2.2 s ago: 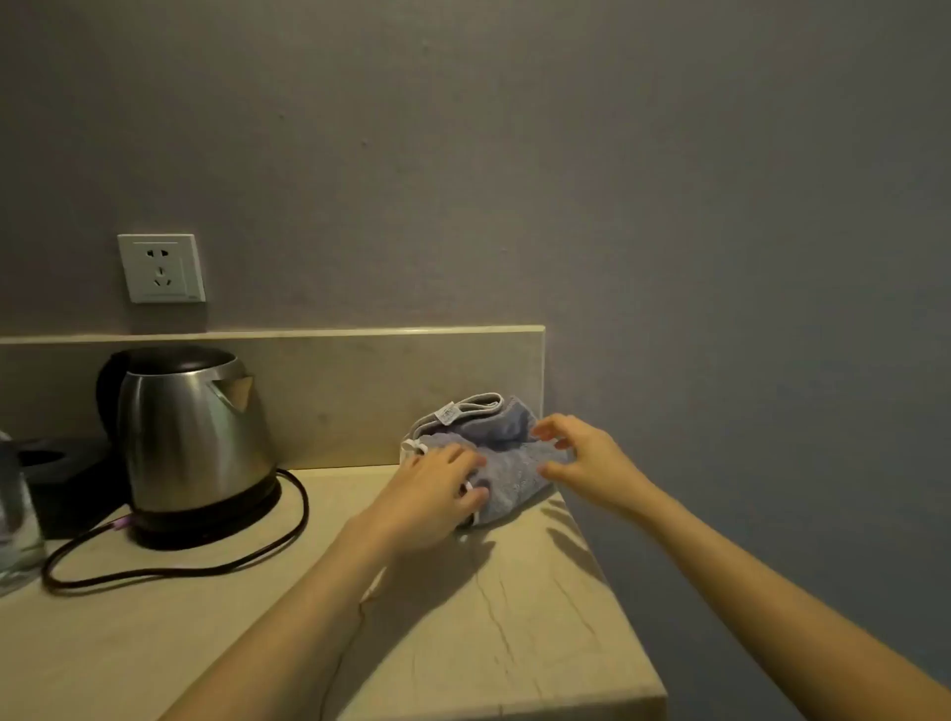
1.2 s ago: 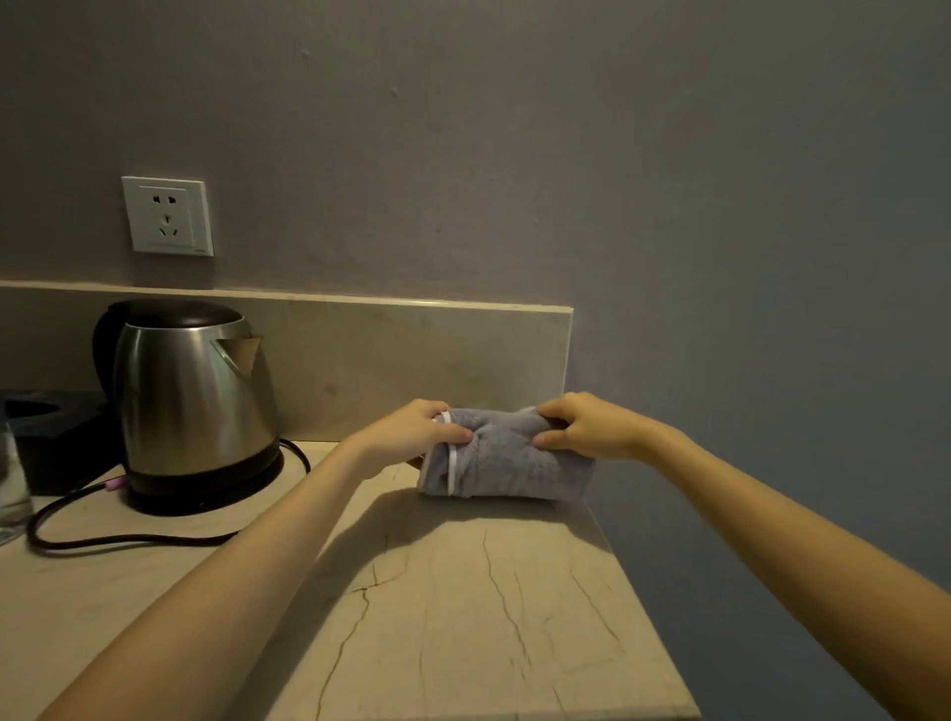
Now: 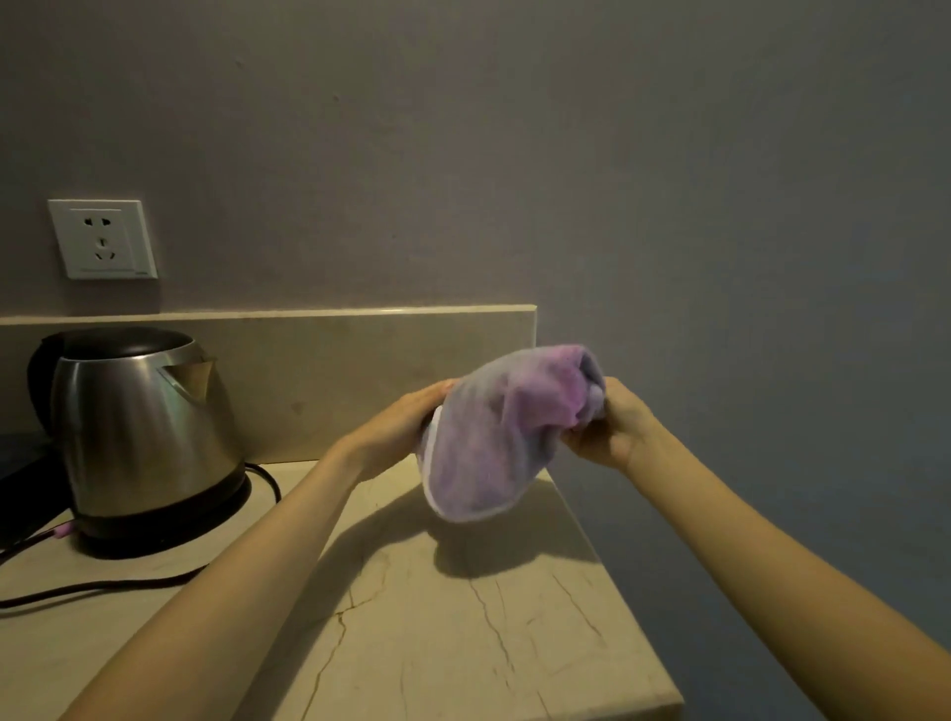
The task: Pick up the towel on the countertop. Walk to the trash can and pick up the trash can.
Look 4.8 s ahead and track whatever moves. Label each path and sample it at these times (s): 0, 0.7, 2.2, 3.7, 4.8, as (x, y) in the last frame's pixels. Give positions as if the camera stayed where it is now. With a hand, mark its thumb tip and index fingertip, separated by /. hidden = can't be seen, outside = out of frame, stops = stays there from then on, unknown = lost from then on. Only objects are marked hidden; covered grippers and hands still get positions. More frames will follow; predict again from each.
lavender towel with white trim: (502, 427) (570, 383) outside outside outside
left hand: (463, 387)/(488, 391) (512, 401)/(534, 404) (918, 685)/(928, 707) outside outside
right hand: (560, 387)/(582, 394) (641, 402)/(632, 390) outside outside outside

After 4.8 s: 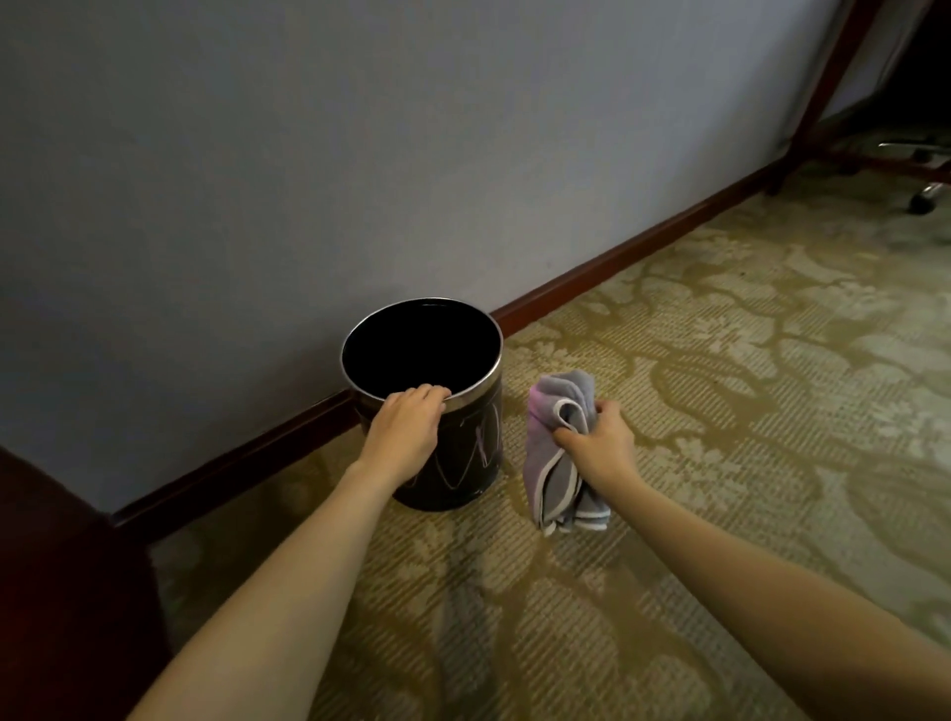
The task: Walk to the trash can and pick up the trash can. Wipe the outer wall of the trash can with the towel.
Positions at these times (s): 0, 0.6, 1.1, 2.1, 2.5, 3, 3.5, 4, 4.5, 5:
lavender towel with white trim: (563, 450) (590, 443) (625, 427) (562, 378) (584, 460) (563, 384) (578, 402) (597, 441) (586, 373) (623, 475)
black trash can with chrome rim: (428, 401) (431, 404) (477, 432) (465, 427) (454, 420) (463, 422) (472, 423) (471, 421) (484, 423) (475, 419)
left hand: (440, 403)/(448, 386) (443, 403)/(455, 390) (459, 342)/(484, 346) (428, 318)/(450, 321) (409, 315)/(436, 317) (416, 318)/(438, 316) (450, 319)/(467, 316) (463, 320)/(477, 317) (486, 329)/(506, 330) (475, 317)/(487, 324)
right hand: (556, 430)/(583, 419) (584, 422)/(607, 406) (622, 409)/(641, 404) (552, 385)/(527, 355) (563, 487)/(530, 469) (537, 404)/(512, 373) (544, 424)/(523, 392) (565, 473)/(536, 447) (556, 390)/(530, 356) (592, 517)/(564, 485)

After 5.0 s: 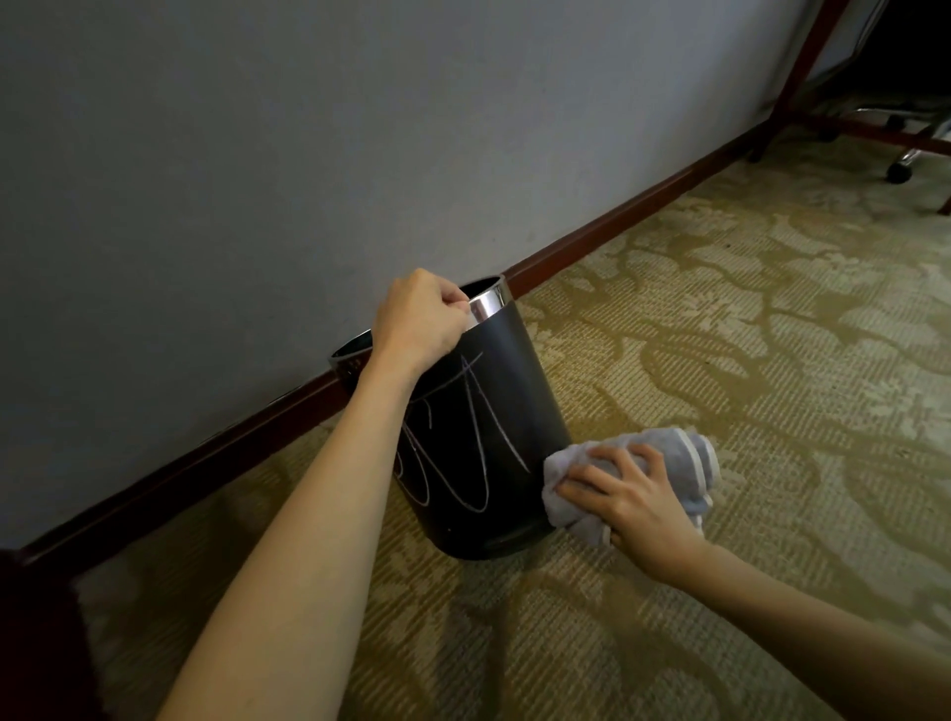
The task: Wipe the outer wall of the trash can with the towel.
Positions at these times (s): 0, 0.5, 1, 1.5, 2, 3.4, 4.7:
lavender towel with white trim: (627, 482) (604, 364) (617, 474) (573, 361) (594, 449) (576, 389) (615, 494)
black trash can with chrome rim: (456, 418) (482, 419) (458, 414) (464, 413) (455, 416) (475, 423) (486, 412)
left hand: (455, 304)/(470, 312) (499, 327)/(499, 344) (455, 294)/(460, 319) (462, 303)/(474, 319) (453, 296)/(463, 294) (498, 316)/(505, 318) (400, 338)/(424, 332)
right hand: (593, 529)/(561, 495) (569, 378)/(542, 334) (576, 506)/(552, 484) (534, 371)/(507, 340) (553, 470)/(528, 446) (549, 403)/(519, 360) (572, 530)/(543, 508)

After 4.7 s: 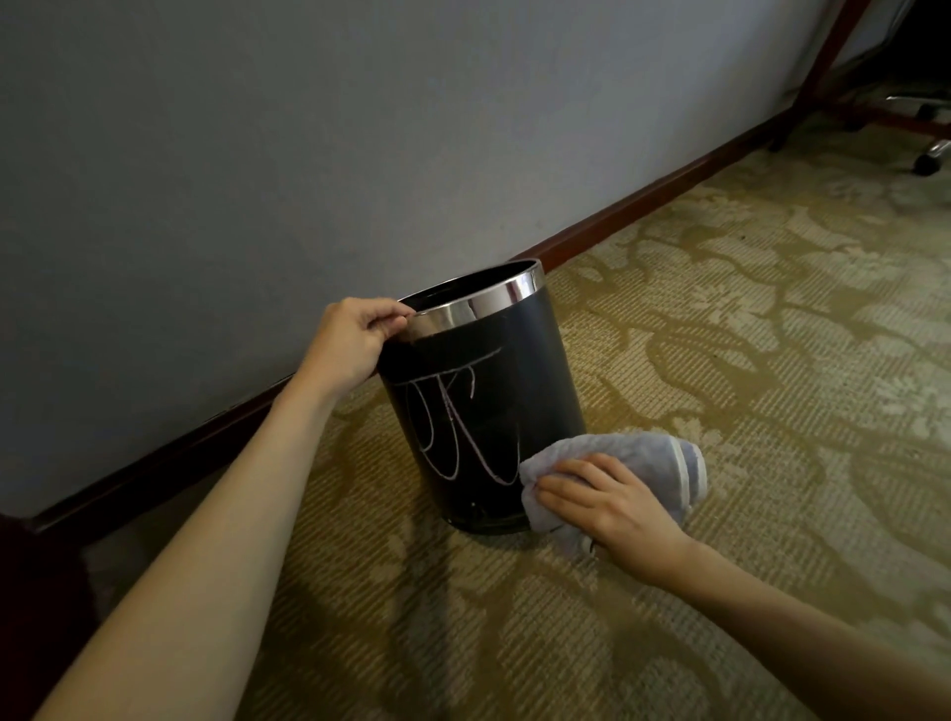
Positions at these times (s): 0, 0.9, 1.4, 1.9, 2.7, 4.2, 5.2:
lavender towel with white trim: (611, 483) (628, 494) (611, 363) (616, 492) (606, 449) (584, 478) (632, 428)
black trash can with chrome rim: (483, 397) (504, 389) (513, 387) (510, 390) (512, 385) (507, 385) (501, 384)
left hand: (399, 321)/(422, 315) (440, 307)/(466, 310) (481, 312)/(502, 316) (479, 311)/(492, 311) (499, 310)/(509, 306) (489, 316)/(496, 311) (461, 311)/(473, 310)
right hand: (566, 517)/(538, 494) (575, 523)/(552, 499) (570, 362)/(545, 318) (573, 540)/(547, 506) (552, 480)/(530, 457) (541, 503)/(511, 484) (631, 394)/(624, 374)

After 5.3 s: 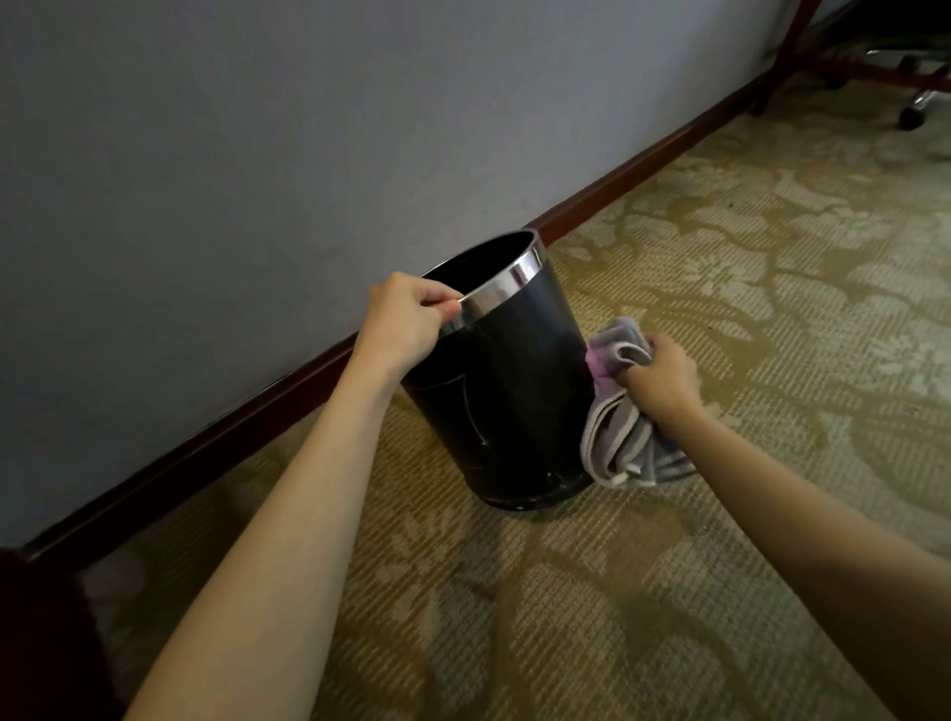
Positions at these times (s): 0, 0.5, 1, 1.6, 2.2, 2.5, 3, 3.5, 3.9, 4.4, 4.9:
lavender towel with white trim: (629, 409) (569, 372) (595, 379) (559, 372) (488, 356) (567, 427) (528, 368) (597, 418) (598, 431) (508, 389) (600, 441)
black trash can with chrome rim: (498, 373) (473, 364) (484, 366) (477, 365) (466, 371) (454, 364) (457, 362) (466, 353) (467, 352) (470, 338) (463, 350)
left hand: (458, 301)/(472, 299) (406, 297)/(419, 295) (437, 296)/(447, 291) (418, 291)/(430, 291) (404, 313)/(414, 313) (375, 312)/(384, 306) (443, 308)/(444, 334) (440, 302)/(458, 324) (441, 300)/(461, 309) (455, 304)/(450, 319) (415, 300)/(421, 309)
right hand: (620, 374)/(629, 353) (544, 329)/(560, 315) (574, 355)/(599, 310) (554, 373)/(541, 323) (470, 354)/(443, 304) (551, 449)/(522, 422) (519, 358)/(496, 315) (582, 398)/(569, 355) (583, 454)/(557, 417) (501, 403)/(469, 359) (577, 453)/(554, 414)

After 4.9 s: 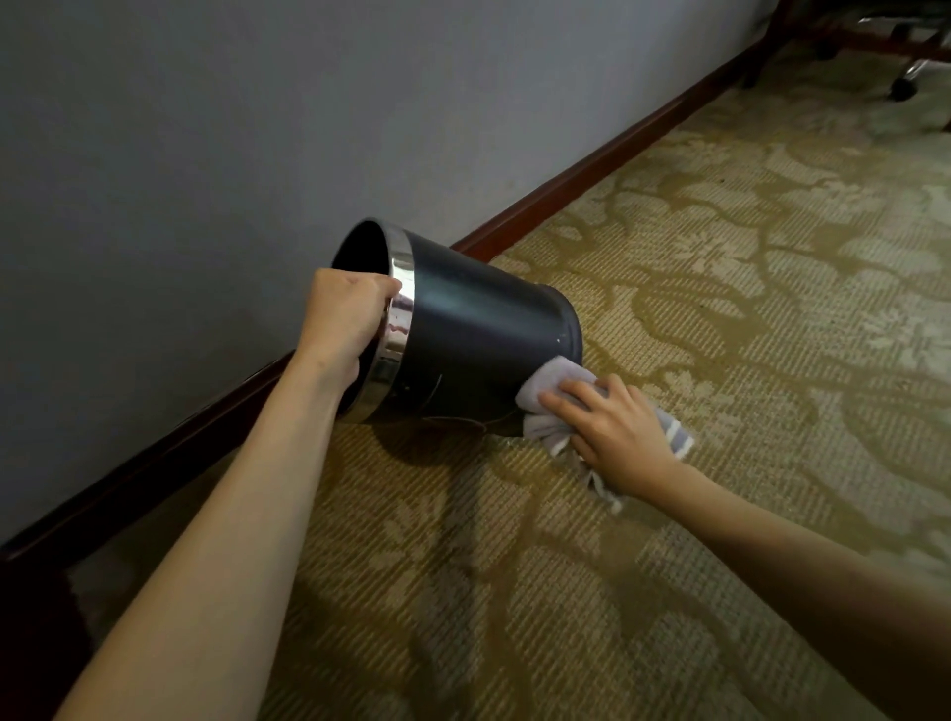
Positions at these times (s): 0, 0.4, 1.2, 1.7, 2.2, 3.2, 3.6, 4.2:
lavender towel with white trim: (593, 422) (498, 402) (520, 380) (609, 406) (591, 372) (620, 381) (635, 415) (554, 324)
black trash can with chrome rim: (450, 333) (451, 331) (449, 333) (457, 335) (463, 317) (497, 311) (490, 379) (458, 372)
left hand: (399, 281)/(405, 290) (400, 283)/(403, 290) (414, 288)/(405, 318) (459, 289)/(449, 328) (446, 332)/(449, 323) (438, 356)/(475, 351) (468, 329)/(489, 333) (424, 272)/(438, 273)
right hand: (569, 435)/(546, 397) (486, 427)/(450, 396) (518, 385)/(485, 341) (596, 374)/(588, 336) (579, 343)/(573, 306) (610, 344)/(611, 315) (615, 381)/(604, 354) (544, 293)/(527, 246)

